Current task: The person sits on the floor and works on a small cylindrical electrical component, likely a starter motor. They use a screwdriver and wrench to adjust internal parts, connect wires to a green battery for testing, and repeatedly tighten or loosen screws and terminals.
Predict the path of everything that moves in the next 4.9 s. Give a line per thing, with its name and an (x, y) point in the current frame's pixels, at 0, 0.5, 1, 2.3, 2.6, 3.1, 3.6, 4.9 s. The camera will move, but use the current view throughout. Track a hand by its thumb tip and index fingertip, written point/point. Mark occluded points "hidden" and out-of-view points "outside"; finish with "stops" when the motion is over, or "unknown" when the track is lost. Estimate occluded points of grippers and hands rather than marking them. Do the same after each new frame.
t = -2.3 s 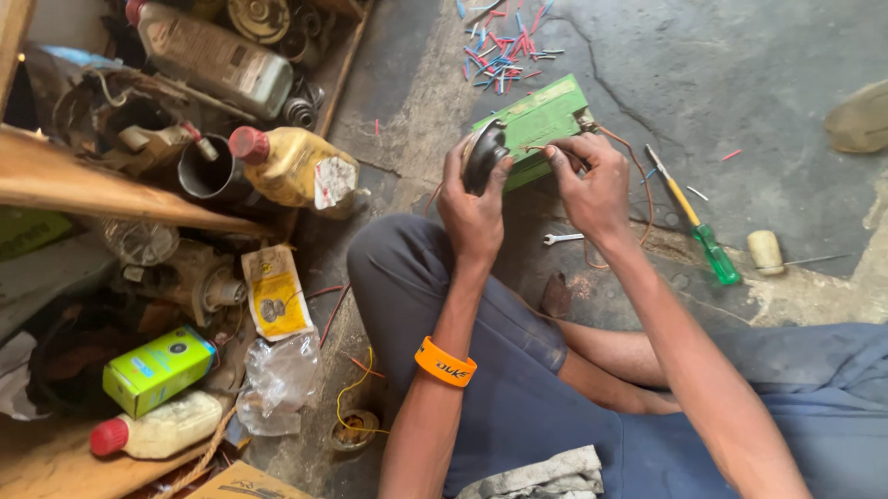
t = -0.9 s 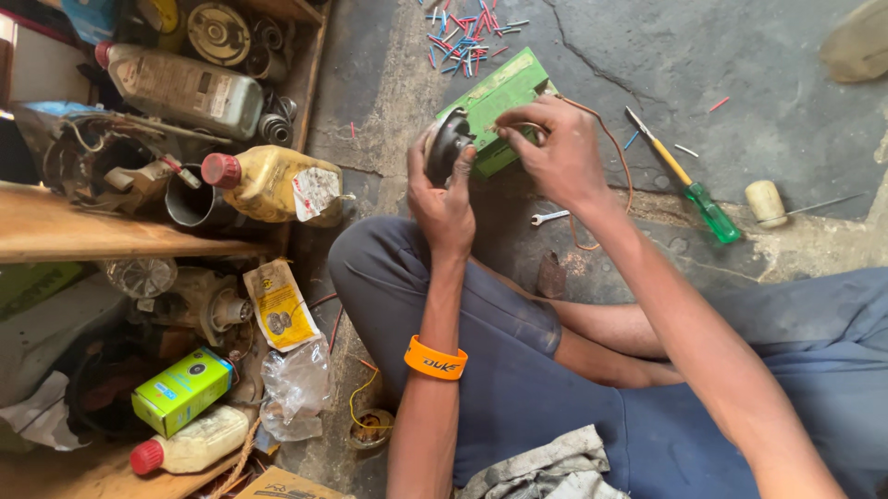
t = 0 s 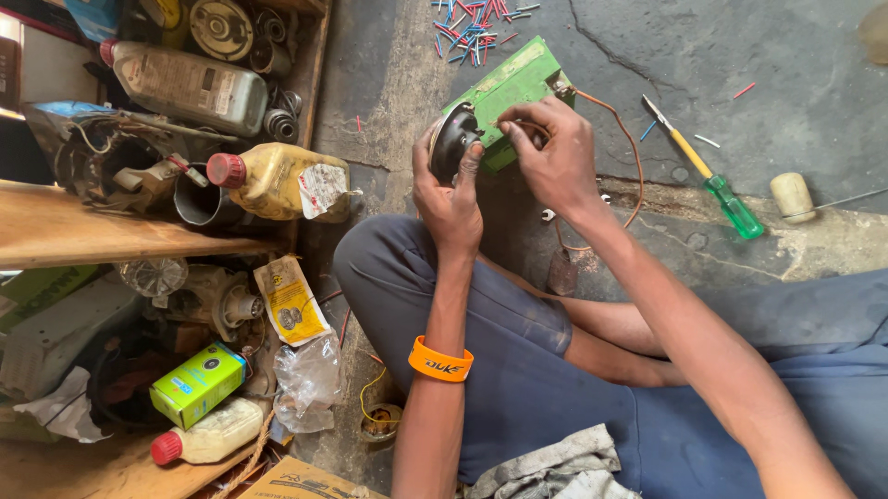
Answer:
round black horn: (452, 141) (454, 143) (457, 142) (631, 192) (636, 188) (618, 181) (632, 179) (630, 185)
orange wire: (638, 208) (643, 210) (647, 212) (708, 266) stops
left hand: (478, 145)/(447, 122) (480, 144)/(447, 124) (482, 146)/(448, 122) (635, 217)/(630, 160) (636, 215)/(631, 158) (630, 208)/(619, 158) (635, 207)/(626, 152) (633, 212)/(624, 160)
right hand: (504, 128)/(503, 122) (514, 128)/(510, 120) (514, 131)/(503, 119) (667, 186)/(652, 200) (666, 182)/(651, 188) (655, 175)/(651, 180) (662, 168)/(652, 172) (663, 175)/(651, 178)

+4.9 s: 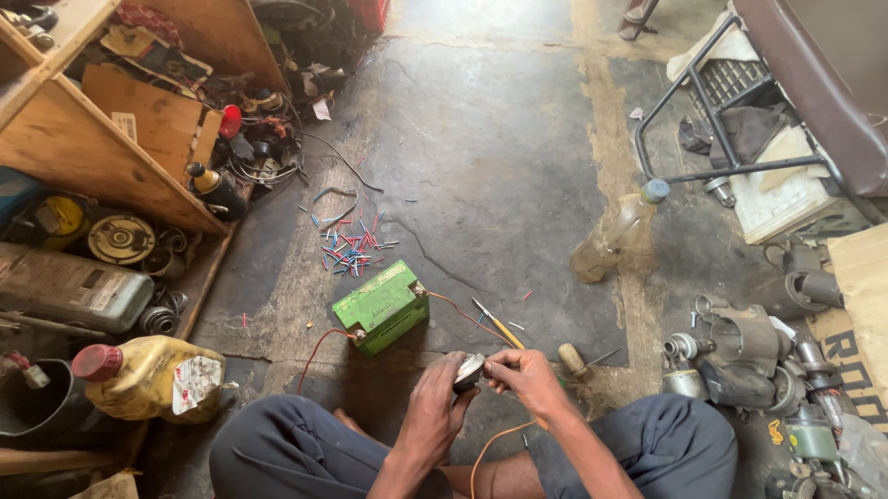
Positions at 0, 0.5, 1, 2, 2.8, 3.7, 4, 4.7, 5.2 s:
left hand: (473, 393)/(460, 355) (476, 388)/(465, 347) (477, 392)/(462, 353) (478, 400)/(466, 356) (476, 403)/(468, 359) (481, 408)/(467, 360) (488, 404)/(481, 363) (490, 395)/(487, 357) (481, 381)/(473, 354)
right hand: (487, 367)/(481, 370) (491, 359)/(485, 367) (491, 371)/(482, 368) (498, 375)/(492, 378) (494, 377)/(488, 374) (494, 387)/(493, 389) (501, 379)/(500, 380) (499, 362)/(500, 368) (492, 354)/(491, 359)

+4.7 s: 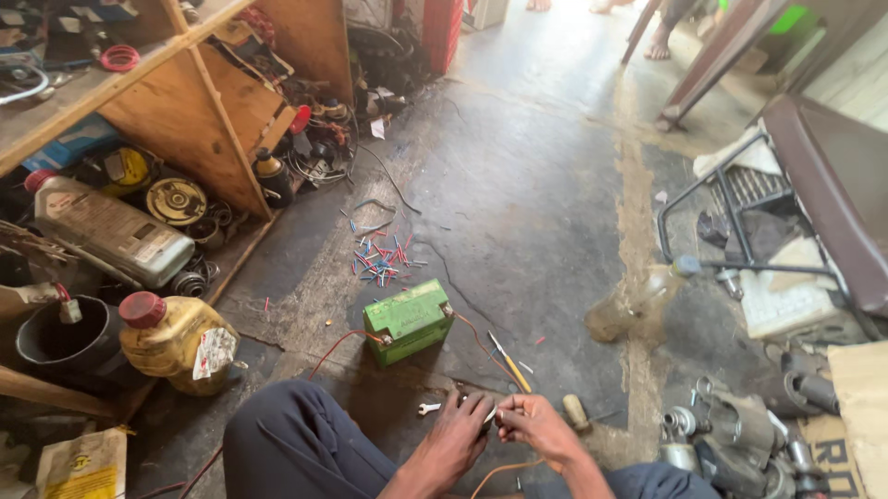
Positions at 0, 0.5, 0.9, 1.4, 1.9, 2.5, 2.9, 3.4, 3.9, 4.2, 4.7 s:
round black horn: (486, 414) (475, 411) (462, 377) (469, 374) (462, 372) (450, 403) (453, 404) (454, 401) (454, 407) (464, 418) (465, 425)
small silver wrench: (430, 408) (430, 408) hidden hidden hidden hidden hidden hidden (516, 394) (515, 400) (516, 405)
left hand: (485, 444)/(491, 404) (480, 426)/(479, 397) (479, 388)/(457, 357) (486, 384)/(463, 356) (483, 387)/(464, 360) (471, 414)/(456, 381) (471, 417)/(456, 386) (472, 413)/(455, 378) (463, 401)/(461, 385) (467, 415)/(470, 399) (477, 429)/(477, 408)
right hand: (499, 413)/(498, 419) (492, 403)/(489, 408) (441, 432)/(442, 427) (460, 447)/(456, 432) (468, 455)/(477, 448) (443, 494)/(432, 465) (449, 477)/(436, 452) (443, 470)/(439, 452) (523, 399)/(513, 401) (508, 417)/(501, 406) (501, 420)/(495, 411)

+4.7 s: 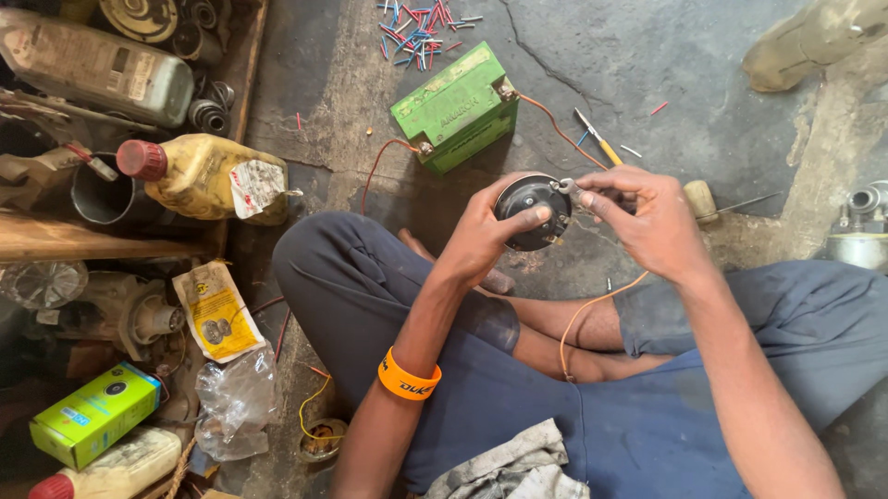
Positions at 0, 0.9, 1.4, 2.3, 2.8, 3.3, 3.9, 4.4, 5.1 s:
round black horn: (533, 212) (536, 224) (533, 222) (537, 227) (540, 227) (537, 237) (537, 247) (537, 248) (545, 251)
small silver wrench: (594, 191) (604, 174) (602, 184) (597, 219) (600, 218) (601, 218) (601, 234) (598, 237) (597, 244)
left hand: (547, 217)/(551, 187) (553, 227)/(555, 206) (552, 226)/(553, 205) (554, 247)/(549, 207) (557, 245)/(553, 208) (556, 251)/(557, 223) (551, 262)/(556, 235) (551, 263)/(554, 233) (558, 272)/(556, 243)
right hand: (585, 199)/(579, 186) (626, 159)/(632, 151) (598, 193)/(578, 176) (583, 227)/(573, 213) (585, 226)/(577, 215) (592, 227)/(574, 217) (585, 243)/(575, 228) (586, 248)/(574, 232) (585, 252)/(575, 241)

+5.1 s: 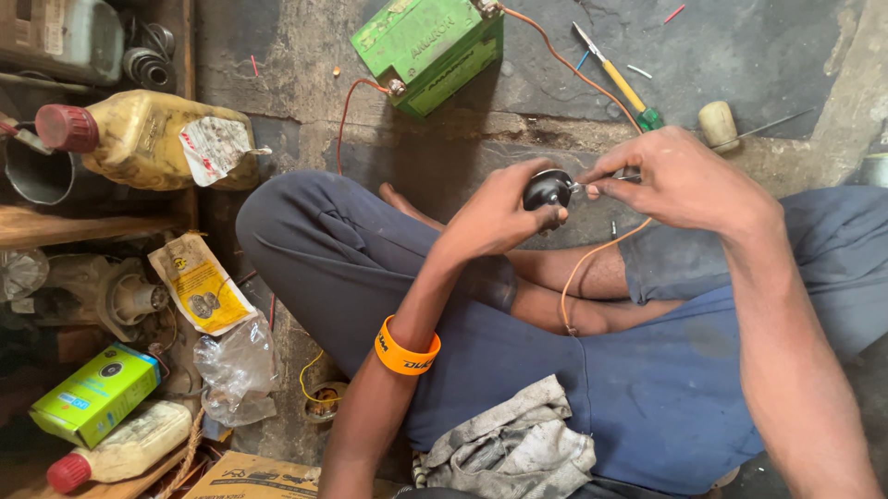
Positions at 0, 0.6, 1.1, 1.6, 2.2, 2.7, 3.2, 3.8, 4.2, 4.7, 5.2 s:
round black horn: (548, 193) (552, 197) (553, 168) (568, 150) (577, 162) (579, 163) (580, 165) (582, 169) (558, 168) (548, 161) (546, 167)
small silver wrench: (609, 180) (576, 191) (591, 155) (615, 149) (627, 160) (629, 164) (628, 165) (630, 168) (600, 157) (596, 155) (574, 161)
left hand: (564, 216)/(561, 181) (555, 217)/(553, 184) (553, 186)/(548, 133) (564, 182)/(569, 126) (565, 190)/(585, 138) (567, 191)/(590, 141) (567, 193)/(592, 144) (566, 194)/(596, 146) (559, 192)/(567, 135) (551, 188)/(550, 132) (543, 195)/(544, 140)
right hand: (595, 191)/(583, 178) (585, 196)/(578, 189) (581, 154)/(574, 164) (607, 148)/(594, 151) (609, 153)/(597, 170) (622, 164)/(600, 174) (619, 161)/(598, 172) (614, 165)/(599, 182) (600, 159)/(589, 162) (587, 153)/(592, 149) (572, 167)/(571, 173)

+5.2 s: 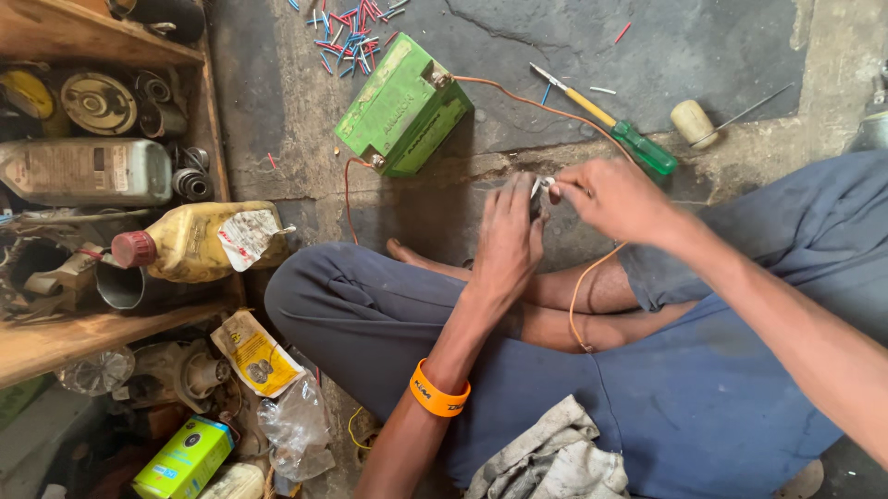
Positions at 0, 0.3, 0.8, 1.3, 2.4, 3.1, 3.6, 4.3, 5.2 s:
round black horn: (534, 195) (530, 199) (540, 192) (545, 196) (560, 175) (567, 145) (563, 178) (517, 174) (478, 271)
small silver wrench: (562, 184) (556, 189) (568, 174) (576, 163) (588, 157) (588, 140) (599, 151) (650, 110) (560, 176)
screwdriver with green handle and yellow shaft: (609, 122) (609, 122) (609, 122) (609, 122) (609, 122) (609, 122) (609, 122) (609, 122) (544, 185)
left hand: (538, 221)/(526, 172) (545, 213)/(523, 168) (545, 219)/(533, 168) (542, 220)/(542, 171) (552, 204)/(550, 158) (558, 186)/(555, 137) (554, 213)/(556, 166) (537, 186)/(523, 153) (457, 285)/(475, 224)
right hand: (561, 190)/(563, 196) (564, 201)/(561, 192) (560, 175)/(566, 201) (553, 187)/(550, 185) (572, 164)/(574, 179) (572, 153)/(580, 166) (582, 174)/(573, 165) (633, 131)/(647, 102) (545, 200)/(530, 179)

